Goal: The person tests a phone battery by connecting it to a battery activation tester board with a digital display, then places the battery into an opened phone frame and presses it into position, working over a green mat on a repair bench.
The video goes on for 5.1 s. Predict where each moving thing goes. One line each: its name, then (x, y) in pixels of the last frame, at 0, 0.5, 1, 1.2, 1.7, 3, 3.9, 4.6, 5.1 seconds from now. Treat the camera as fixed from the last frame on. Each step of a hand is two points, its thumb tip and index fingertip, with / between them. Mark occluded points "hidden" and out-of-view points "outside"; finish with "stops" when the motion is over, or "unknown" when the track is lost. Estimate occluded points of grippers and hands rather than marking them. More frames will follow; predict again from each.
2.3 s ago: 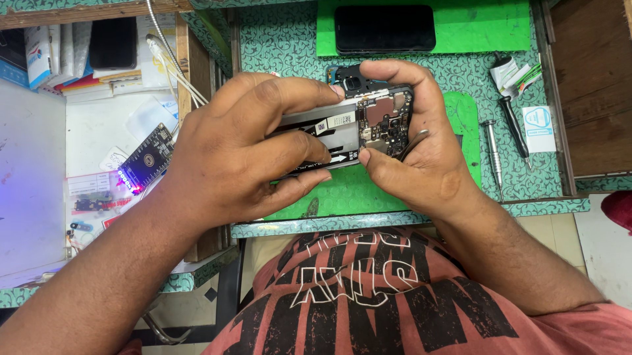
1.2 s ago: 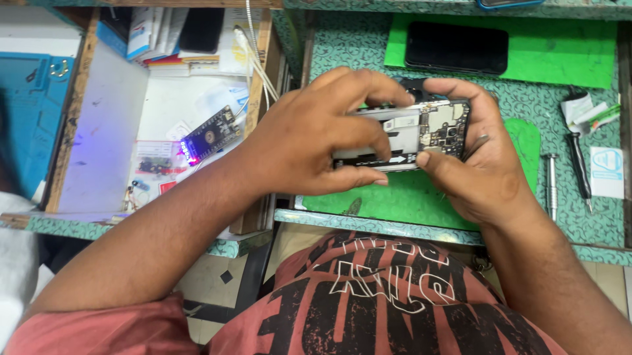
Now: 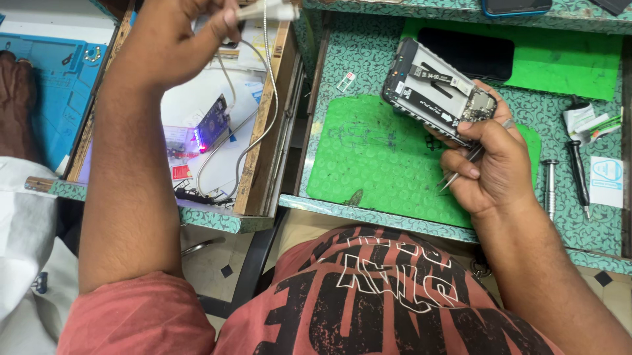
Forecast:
opened phone frame: (438, 95) (385, 175) (356, 174) (351, 176) (346, 169) (349, 151) (341, 160) (346, 156) (409, 112)
white multi-head charging cable: (252, 14) (344, 98) (272, 73) (304, 106) (308, 103) (297, 112) (287, 114) (320, 81) (297, 122)
black battery tester board: (212, 123) (220, 127) (228, 131) (231, 133) hidden (195, 182) hidden (217, 156) (217, 156)
metal tweezers: (473, 157) (454, 153) (432, 145) (426, 154) (419, 165) (417, 170) (411, 168) (418, 170) (477, 147)
left hand: (252, 2)/(251, 12) (348, 103)/(349, 92) (354, 138)/(348, 118) (323, 84)/(295, 52) (276, 120)/(263, 112) (239, 168)/(239, 172) (234, 161)/(232, 165) (224, 28)/(234, 27) (332, 75)/(350, 72)
right hand: (466, 128)/(478, 83) (424, 172)/(422, 121) (399, 171)/(376, 99) (394, 173)/(372, 105) (389, 170)/(373, 109) (393, 159)/(387, 101) (384, 169)/(377, 107) (392, 162)/(384, 105) (453, 129)/(471, 59)

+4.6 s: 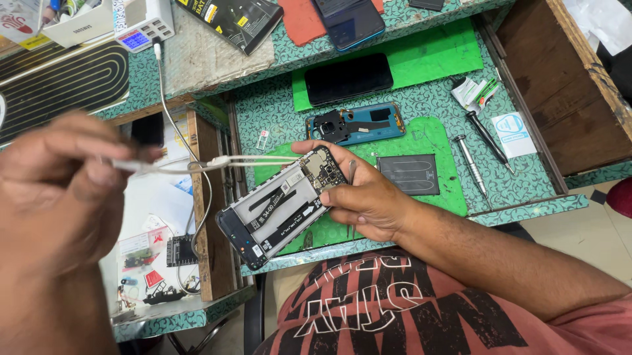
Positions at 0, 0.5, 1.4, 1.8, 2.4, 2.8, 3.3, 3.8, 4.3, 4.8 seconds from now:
opened phone frame: (283, 207) (320, 148) (347, 139) (344, 145) (340, 153) (325, 160) (331, 152) (256, 109) (251, 114) (251, 116)
white multi-head charging cable: (219, 162) (208, 207) (161, 265) (169, 263) (145, 194) (145, 194) (145, 194) (203, 213) (203, 213) (197, 217)
metal tweezers: (352, 192) (388, 155) (402, 156) (401, 159) (395, 161) (392, 165) (390, 176) (393, 175) stops
left hand: (105, 164)/(114, 158) (233, 149)/(250, 138) (268, 174)/(275, 157) (273, 179)/(275, 139) (294, 171)/(269, 107) (332, 206)/(325, 149) (326, 193)/(326, 149) (224, 120)/(243, 81) (204, 120)/(237, 82) (208, 124)/(241, 82)
right hand: (323, 197)/(300, 147) (359, 148)/(351, 85) (374, 146)/(375, 81) (370, 153)/(371, 85) (365, 157)/(364, 95) (358, 162)/(356, 102) (391, 123)/(351, 102) (386, 122)/(349, 114) (381, 128)/(354, 127) (388, 124)/(364, 130)

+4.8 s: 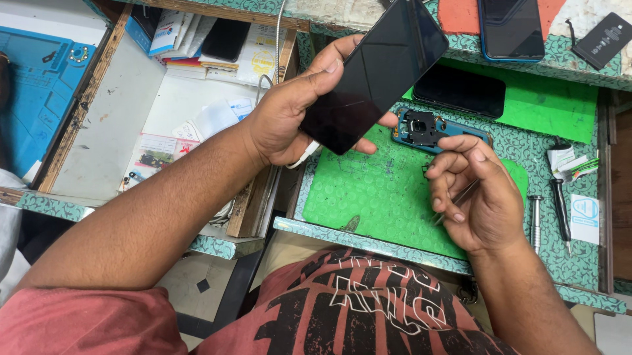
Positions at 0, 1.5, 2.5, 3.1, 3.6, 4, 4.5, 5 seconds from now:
metal tweezers: (459, 198) (463, 180) (459, 182) (441, 190) (491, 171) (546, 189) (529, 202) (529, 196)
left hand: (338, 63)/(375, 38) (327, 60)/(370, 33) (330, 60)/(375, 39) (328, 59)/(372, 37) (328, 60)/(373, 39) (330, 62)/(375, 41) (331, 62)/(379, 39) (341, 72)/(379, 51)
right hand: (480, 151)/(449, 144) (497, 164)/(473, 165) (490, 160)/(467, 163) (445, 181)/(418, 177) (497, 161)/(479, 144) (552, 162)/(561, 143) (530, 176)/(538, 155) (491, 149)/(482, 122)

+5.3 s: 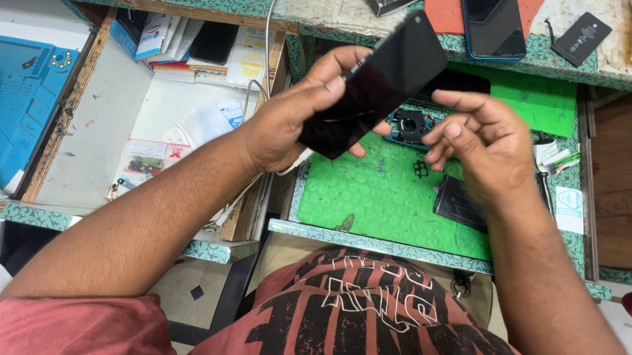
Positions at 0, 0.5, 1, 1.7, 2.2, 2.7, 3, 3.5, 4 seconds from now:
opened phone frame: (373, 86) (401, 137) (399, 135) (446, 118) (443, 118) (439, 122) (444, 118) (395, 154) (377, 162)
white multi-head charging cable: (300, 160) (273, 126) (272, 119) (352, 115) (350, 114) (346, 122) (328, 129) (288, 114) (288, 114)
left hand: (340, 81)/(378, 57) (384, 171)/(410, 130) (382, 181)/(423, 117) (363, 127)/(360, 105) (363, 123)/(361, 107) (360, 134)/(357, 120) (356, 138)/(349, 131) (355, 103)/(399, 147) (376, 134)/(401, 163)
right hand: (452, 123)/(441, 94) (483, 125)/(417, 99) (439, 134)/(425, 103) (489, 121)/(485, 92) (487, 121)/(482, 89) (483, 122)/(478, 92) (497, 123)/(490, 85) (435, 145)/(438, 109) (405, 155)/(415, 145)

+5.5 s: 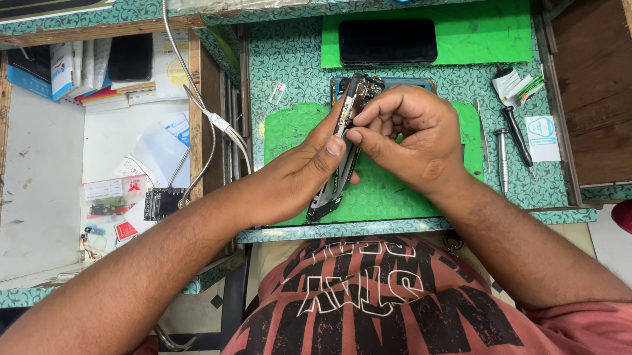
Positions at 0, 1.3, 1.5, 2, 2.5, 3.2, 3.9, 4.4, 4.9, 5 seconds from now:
opened phone frame: (343, 148) (338, 128) (339, 129) (336, 129) (335, 134) (332, 128) (328, 124) (324, 119) (334, 123) (334, 125)
left hand: (339, 141)/(348, 90) (316, 124)/(360, 113) (318, 127)/(355, 106) (316, 125)/(342, 99) (317, 126)/(343, 103) (315, 116)/(342, 89) (315, 117)/(345, 113) (330, 160)/(337, 100) (344, 170)/(344, 107) (343, 170)/(347, 113)
right hand: (356, 136)/(363, 123) (367, 112)/(372, 104) (364, 115)/(371, 107) (362, 118)/(367, 109) (357, 124)/(367, 118) (365, 132)/(378, 120) (355, 153)/(371, 146) (367, 109)/(371, 97) (354, 120)/(367, 111) (355, 122)/(368, 117)

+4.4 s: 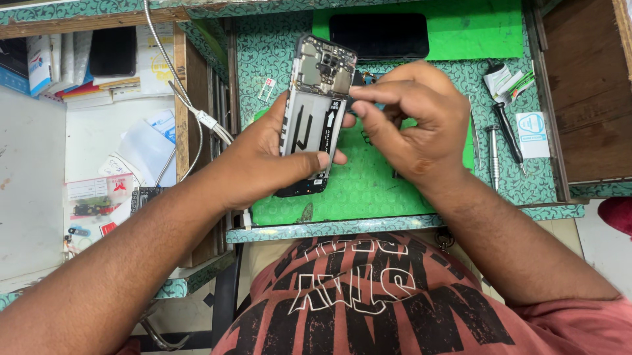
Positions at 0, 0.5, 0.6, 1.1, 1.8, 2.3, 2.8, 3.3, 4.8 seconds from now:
opened phone frame: (315, 116) (325, 121) (325, 123) (317, 115) (314, 109) (289, 96) (291, 99) (303, 101) (304, 106)
black phone battery: hidden hidden hidden hidden (419, 166) (428, 159) (428, 182) (499, 147) (332, 107)
left hand: (321, 159)/(328, 97) (335, 168)/(335, 105) (335, 169)/(338, 111) (308, 156)/(328, 99) (324, 161)/(327, 102) (313, 145)/(312, 86) (313, 146)/(312, 88) (323, 157)/(324, 91) (337, 162)/(334, 97)
right hand: (358, 106)/(362, 94) (345, 118)/(358, 108) (347, 119)/(360, 114) (355, 148)/(371, 142) (414, 125)/(406, 101) (423, 190)/(425, 132) (425, 195)/(436, 177) (500, 139)/(485, 123) (362, 99)/(372, 70)

